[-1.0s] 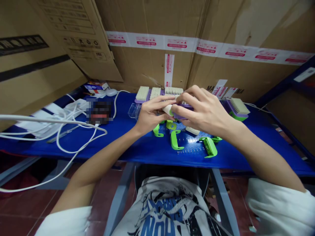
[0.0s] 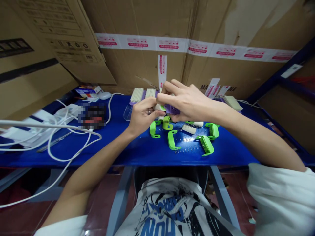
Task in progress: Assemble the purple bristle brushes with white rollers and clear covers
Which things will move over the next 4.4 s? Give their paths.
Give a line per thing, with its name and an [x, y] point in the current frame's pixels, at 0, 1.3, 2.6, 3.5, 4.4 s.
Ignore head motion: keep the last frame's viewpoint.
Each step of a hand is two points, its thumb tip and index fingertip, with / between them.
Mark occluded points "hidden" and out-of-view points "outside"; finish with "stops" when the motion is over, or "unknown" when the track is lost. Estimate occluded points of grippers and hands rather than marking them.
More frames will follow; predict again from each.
purple bristle brush: [172, 105] [211, 100] stops
purple bristle brush: [233, 104] [233, 104] [227, 103] hidden [187, 108]
white roller with green ends: [160, 107] [166, 128] [164, 132] [180, 121] [178, 121]
green plastic brush handle: hidden hidden [230, 114] hidden [199, 120]
left hand: [168, 113]/[165, 107] [170, 131]/[170, 125] [164, 136]/[169, 132] [180, 120]/[188, 113] [176, 121]/[169, 101]
right hand: [168, 111]/[158, 102] [206, 87]/[213, 89] [222, 111]/[237, 96] unknown

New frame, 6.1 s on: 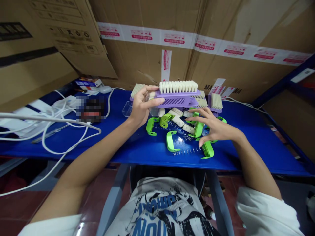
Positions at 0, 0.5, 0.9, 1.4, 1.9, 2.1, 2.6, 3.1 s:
purple bristle brush: [176, 95] [193, 111] [240, 89] [227, 94] [199, 108] [199, 110] [179, 96] [167, 93]
white roller with green ends: hidden [166, 110] [211, 81] [200, 88] [171, 108] [168, 115] [163, 111] [166, 111]
clear plastic cover: hidden [165, 110] [126, 76] [131, 106] [130, 110] stops
left hand: [162, 102]/[157, 90] [177, 124]/[174, 103] [138, 91]/[131, 61] [138, 117]/[139, 95] [170, 119]/[173, 99] [175, 124]/[179, 109] [165, 111]/[166, 106] [162, 110]/[165, 106]
right hand: [195, 147]/[184, 122] [194, 127]/[202, 94] [234, 98]/[245, 84] [226, 98]/[237, 90] [202, 118]/[211, 96] [200, 118]/[203, 99] [164, 113]/[161, 103] [166, 112]/[161, 103]

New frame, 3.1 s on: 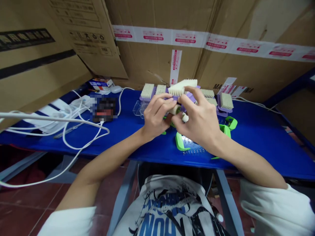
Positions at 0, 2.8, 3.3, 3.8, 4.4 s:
purple bristle brush: [184, 92] [246, 105] [245, 102] stops
white roller with green ends: [176, 110] [179, 120] stops
left hand: [176, 109]/[179, 105] [142, 91]/[143, 90] [135, 87]/[137, 90] [139, 85]/[140, 89] [140, 87]/[140, 90]
right hand: [179, 111]/[174, 102] [227, 95]/[234, 93] [255, 92]/[249, 97] [226, 104]/[232, 110] [232, 102]/[238, 109]

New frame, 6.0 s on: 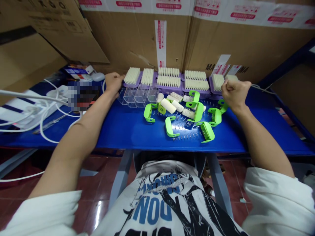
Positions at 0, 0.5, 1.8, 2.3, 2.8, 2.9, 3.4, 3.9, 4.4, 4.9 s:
purple bristle brush: [132, 77] [130, 78] [111, 62] [106, 52] [148, 66] [145, 60] [136, 59] [161, 71] [170, 87] [173, 91]
green plastic brush handle: [198, 112] [198, 112] [199, 111] [212, 95] [223, 85] [226, 81] [228, 82] [205, 94] [198, 101] [201, 104]
left hand: [126, 71]/[124, 73] [129, 77]/[122, 69] [119, 67]/[102, 63] [112, 58]/[108, 56] [155, 94]/[142, 61] [154, 87]/[143, 61] [131, 53]/[136, 52] [154, 70]/[159, 74] [174, 105]/[167, 93] [178, 110]/[162, 77]
right hand: [224, 84]/[232, 92] [215, 85]/[229, 94] [191, 123]/[182, 97] [200, 103]/[212, 73] [205, 93]/[231, 59] [208, 90]/[233, 58] [205, 101]/[243, 56] [189, 108]/[208, 69] [186, 113]/[189, 82] [179, 115]/[187, 85]

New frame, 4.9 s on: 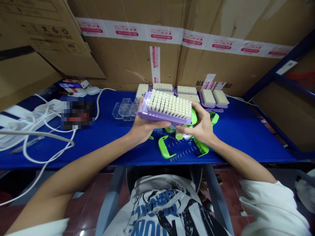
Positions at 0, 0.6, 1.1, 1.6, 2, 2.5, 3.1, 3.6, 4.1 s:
purple bristle brush: [166, 108] [165, 107] [166, 108] [138, 88] [148, 105] [158, 114] [157, 117] [156, 115] [159, 121]
white roller with green ends: [179, 135] [179, 135] [179, 135] [179, 135] [177, 133] [186, 120] [162, 96] [144, 100] [155, 103]
green plastic brush handle: [193, 117] [191, 116] [177, 127] hidden hidden hidden hidden hidden hidden
left hand: [172, 125]/[156, 94] [171, 124]/[156, 93] [169, 126]/[156, 96] [123, 71]/[139, 76] [147, 102]/[150, 80] [154, 128]/[161, 89] [159, 133]/[159, 86] [163, 131]/[161, 88] [161, 135]/[157, 96]
right hand: [173, 130]/[179, 101] [177, 133]/[179, 96] [171, 131]/[178, 103] [183, 127]/[175, 123] [180, 135]/[170, 135] [182, 127]/[178, 118] [166, 103]/[158, 92] [159, 105]/[156, 96] [154, 104]/[151, 99]

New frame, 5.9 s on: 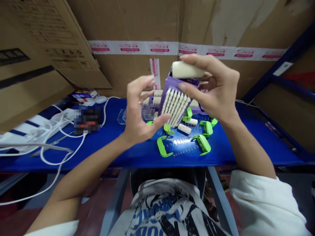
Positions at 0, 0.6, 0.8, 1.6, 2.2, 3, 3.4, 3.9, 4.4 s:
purple bristle brush: [177, 100] [156, 122] [160, 122] [160, 120] [158, 120] [147, 116] [149, 119] [158, 119] [159, 121]
white roller with green ends: [188, 70] [154, 99] [153, 99] [152, 100] [161, 99] [160, 101] [151, 99] [149, 105] [148, 104]
right hand: [178, 86]/[177, 62] [147, 111]/[167, 100] [146, 112]/[165, 103] [153, 110]/[154, 89] [158, 109]/[162, 96] [158, 110]/[163, 98] [151, 110]/[149, 96] [147, 118]/[158, 103] [153, 110]/[154, 103]

